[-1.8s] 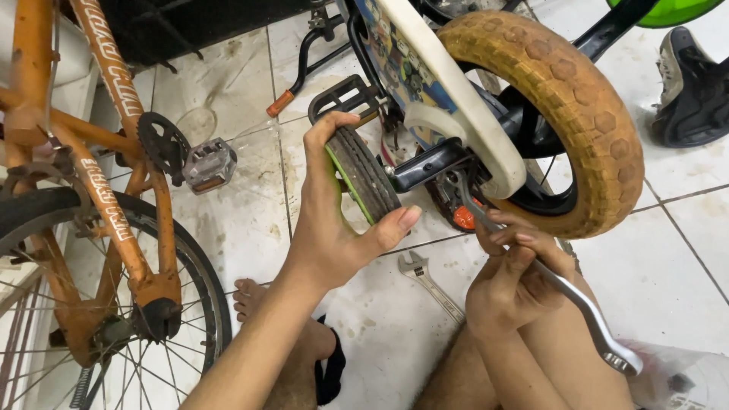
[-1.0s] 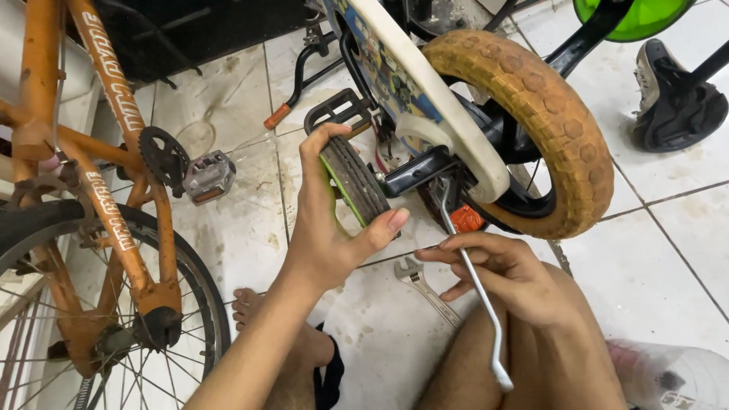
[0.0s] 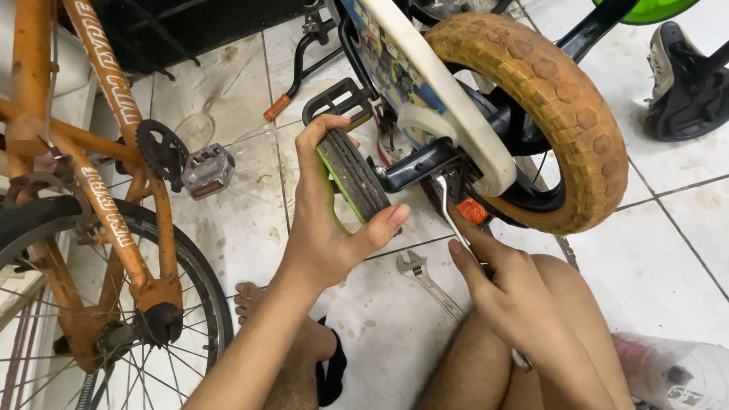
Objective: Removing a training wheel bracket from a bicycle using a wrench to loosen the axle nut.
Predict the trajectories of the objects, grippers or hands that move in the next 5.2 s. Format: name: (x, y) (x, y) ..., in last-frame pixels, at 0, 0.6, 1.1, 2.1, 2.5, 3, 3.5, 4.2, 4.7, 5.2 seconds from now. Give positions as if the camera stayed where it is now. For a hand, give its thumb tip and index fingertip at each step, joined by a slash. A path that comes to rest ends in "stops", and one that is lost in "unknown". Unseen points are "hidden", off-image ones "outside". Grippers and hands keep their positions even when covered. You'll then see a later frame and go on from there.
long silver combination wrench: (476, 260) (455, 270) (458, 276) (527, 260) (535, 219) (452, 168) (496, 261) (526, 121) (563, 248) (540, 256)
right hand: (453, 246)/(447, 208) (444, 218)/(435, 236) (452, 216)/(439, 232) (507, 222)/(462, 205) (536, 221)/(480, 202) (427, 169)/(409, 171) (455, 231)/(442, 222) (476, 150)/(463, 162) (532, 230)/(521, 222) (512, 237)/(502, 230)

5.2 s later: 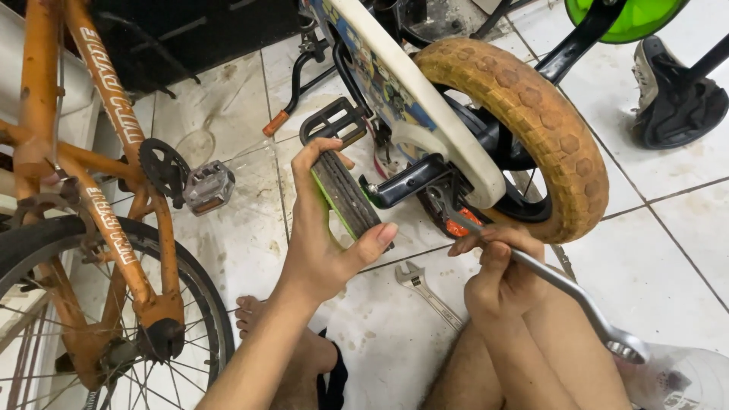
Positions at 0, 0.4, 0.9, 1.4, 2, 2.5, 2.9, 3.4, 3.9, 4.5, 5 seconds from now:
long silver combination wrench: (531, 263) (507, 277) (489, 286) (492, 287) (488, 285) (489, 286) (495, 286) (513, 274) (503, 284) (523, 265) (516, 240)
right hand: (503, 245)/(494, 238) (484, 257)/(475, 245) (466, 259)/(461, 253) (472, 260)/(468, 254) (473, 253)/(466, 250) (464, 253)/(459, 247) (471, 251)/(475, 247) (484, 241)/(485, 243) (474, 251)/(470, 254) (495, 241)/(497, 237) (472, 214)/(470, 209)

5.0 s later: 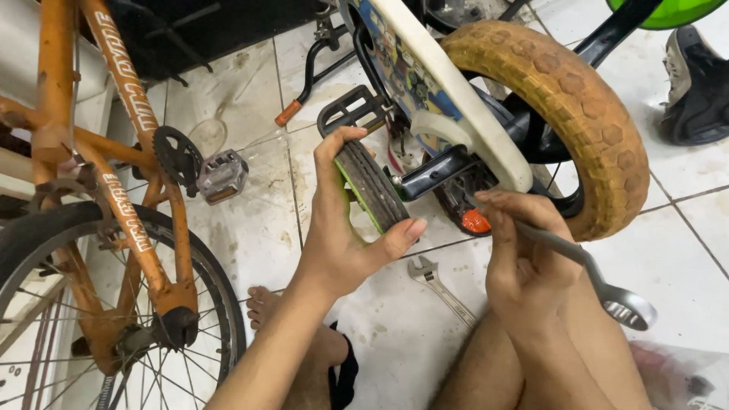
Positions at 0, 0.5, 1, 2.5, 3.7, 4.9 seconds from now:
long silver combination wrench: (547, 238) (483, 155) (578, 189) (489, 181) (526, 272) (564, 146)
right hand: (499, 211)/(497, 206) (444, 171)/(440, 166) (516, 179)/(513, 174) (460, 183)/(441, 171) (501, 244)/(495, 237) (508, 147)/(499, 150)

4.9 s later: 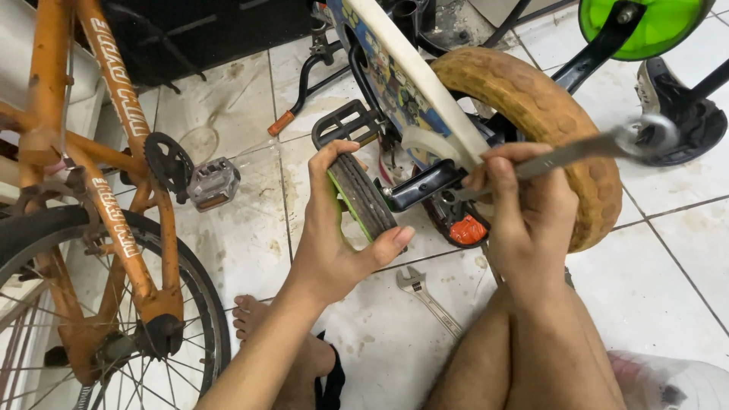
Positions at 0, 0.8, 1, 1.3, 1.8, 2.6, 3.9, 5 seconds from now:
long silver combination wrench: (547, 162) (514, 287) (510, 287) (523, 276) (543, 246) (529, 264) (524, 271) (571, 248)
right hand: (496, 161)/(488, 164) (482, 262)/(475, 252) (479, 260)/(476, 248) (491, 247)/(487, 240) (510, 219)/(509, 214) (490, 234)/(484, 227) (489, 236)/(486, 230) (506, 231)/(489, 223)

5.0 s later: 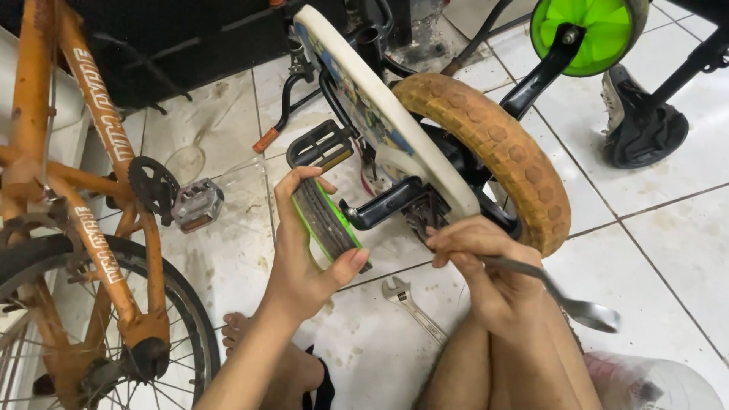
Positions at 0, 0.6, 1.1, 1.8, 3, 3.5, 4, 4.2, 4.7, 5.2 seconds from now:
long silver combination wrench: (513, 265) (523, 275) (501, 279) (480, 292) (499, 263) (495, 273) (477, 300) (462, 307) (456, 305) (493, 268)
right hand: (455, 251)/(440, 244) (497, 252)/(491, 248) (474, 256)/(468, 250) (449, 269)/(446, 257) (456, 240)/(450, 242) (466, 252)/(462, 246) (452, 284)/(444, 279) (442, 288)/(435, 277) (425, 284)/(421, 282) (466, 255)/(450, 258)

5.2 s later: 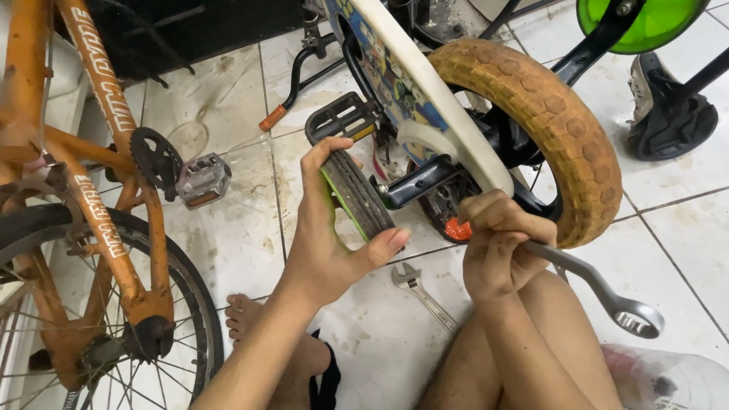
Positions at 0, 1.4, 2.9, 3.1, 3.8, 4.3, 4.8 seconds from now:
long silver combination wrench: (542, 251) (510, 280) (493, 191) (496, 185) (481, 216) (557, 238) (524, 261)
right hand: (515, 235)/(489, 239) (494, 261)/(484, 276) (465, 147)/(456, 212) (468, 147)/(456, 203) (460, 188)/(469, 237) (600, 227)/(518, 243) (570, 281)/(492, 259)

